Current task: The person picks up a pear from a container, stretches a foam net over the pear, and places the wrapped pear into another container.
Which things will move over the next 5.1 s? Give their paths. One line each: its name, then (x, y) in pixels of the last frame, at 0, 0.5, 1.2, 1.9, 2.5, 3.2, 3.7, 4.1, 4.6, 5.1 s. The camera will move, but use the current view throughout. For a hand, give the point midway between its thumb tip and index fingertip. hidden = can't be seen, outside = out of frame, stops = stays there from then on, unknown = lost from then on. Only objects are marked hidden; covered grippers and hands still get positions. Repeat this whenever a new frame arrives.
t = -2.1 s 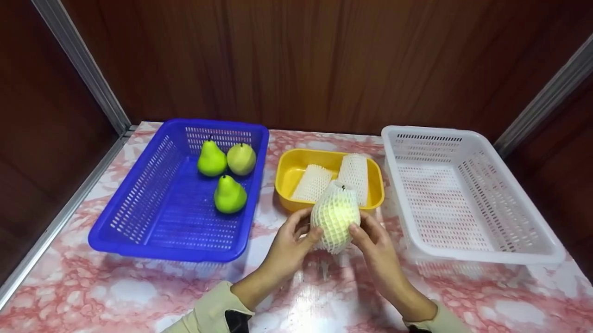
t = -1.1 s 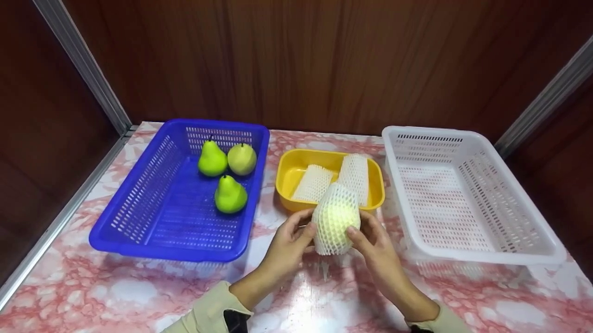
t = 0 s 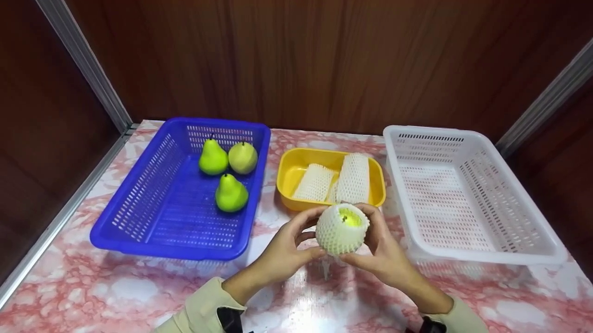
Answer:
pear wrapped in white foam net: (341, 229) (343, 229) (363, 222) (419, 183) (451, 133) (438, 130) (417, 153) (413, 161) stops
left hand: (333, 225) (334, 226) (338, 212) (367, 219) (418, 231) stops
right hand: (351, 228) (350, 225) (373, 213) (431, 179) (457, 129) (445, 128) (423, 148) (418, 158) (415, 160) (422, 155)

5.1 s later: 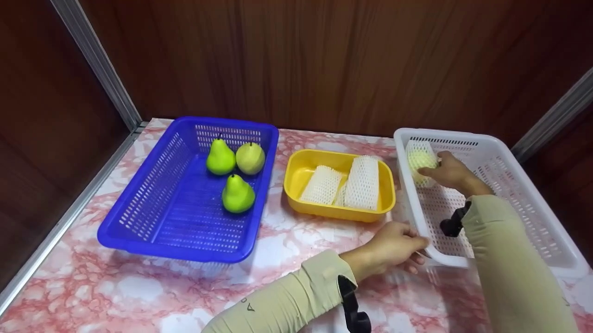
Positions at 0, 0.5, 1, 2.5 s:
left hand: (432, 241) (431, 241) (427, 242) (269, 114)
right hand: (434, 159) (436, 154) (441, 154) (400, 152)

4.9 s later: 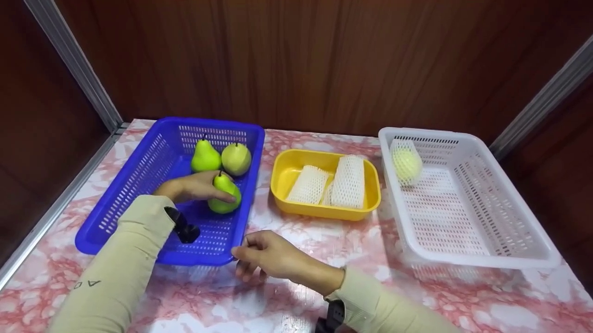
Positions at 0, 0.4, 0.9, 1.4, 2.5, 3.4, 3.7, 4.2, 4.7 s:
green pear: (224, 195) (220, 189) (216, 182) (213, 175) (226, 165) (267, 184) (283, 201) (307, 227) (316, 252)
left hand: (239, 191) (236, 186) (229, 176) (227, 168) (240, 155) (276, 170) (296, 186) (310, 220) (322, 247)
right hand: (239, 255) (238, 255) (238, 256) (240, 256) (246, 251) (291, 194) (298, 197) (323, 222) (330, 249)

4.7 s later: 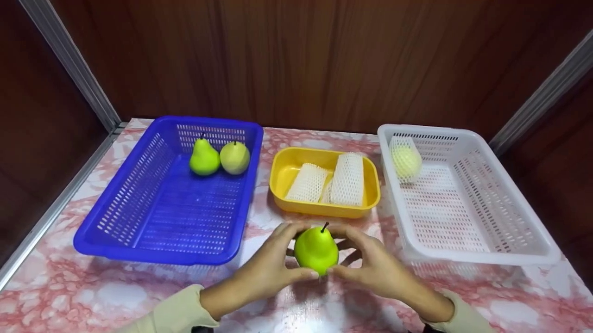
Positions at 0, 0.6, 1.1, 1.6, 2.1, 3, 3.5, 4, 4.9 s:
green pear: (316, 251) (318, 264) (320, 263) (320, 262) (321, 265) (324, 272) stops
left hand: (322, 246) (322, 260) (323, 258) (323, 258) (324, 260) (326, 267) (324, 267) (310, 250) (310, 151)
right hand: (330, 247) (330, 263) (331, 261) (331, 259) (351, 225) (371, 207) stops

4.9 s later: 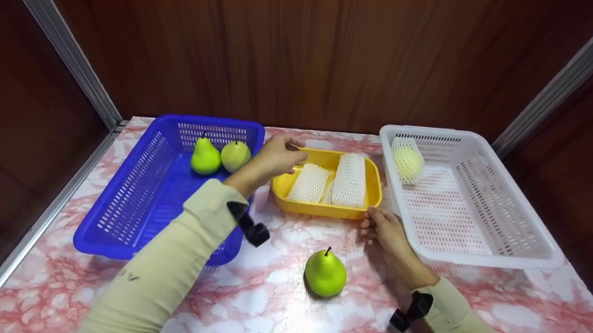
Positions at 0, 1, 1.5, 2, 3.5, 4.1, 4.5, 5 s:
white foam net sleeve: (309, 184) (312, 183) (312, 182) (309, 171) (338, 158) (350, 188) (341, 186) (342, 203)
left hand: (312, 151) (308, 191) (307, 184) (303, 170) (330, 171) (346, 204) (346, 194) (341, 207)
right hand: (371, 208) (371, 208) (371, 208) (371, 208) (348, 213) (357, 201) (357, 205) (346, 208)

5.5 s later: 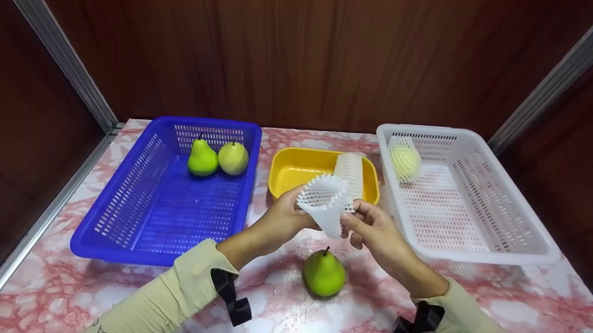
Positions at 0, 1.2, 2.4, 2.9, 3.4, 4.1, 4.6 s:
white foam net sleeve: (325, 203) (322, 235) (324, 258) (324, 256) (322, 257) (324, 267) (326, 266)
left hand: (333, 204) (313, 236) (310, 264) (329, 263) (327, 268) (322, 273) (328, 269)
right hand: (347, 215) (344, 242) (345, 261) (345, 259) (337, 266) (337, 274) (336, 274)

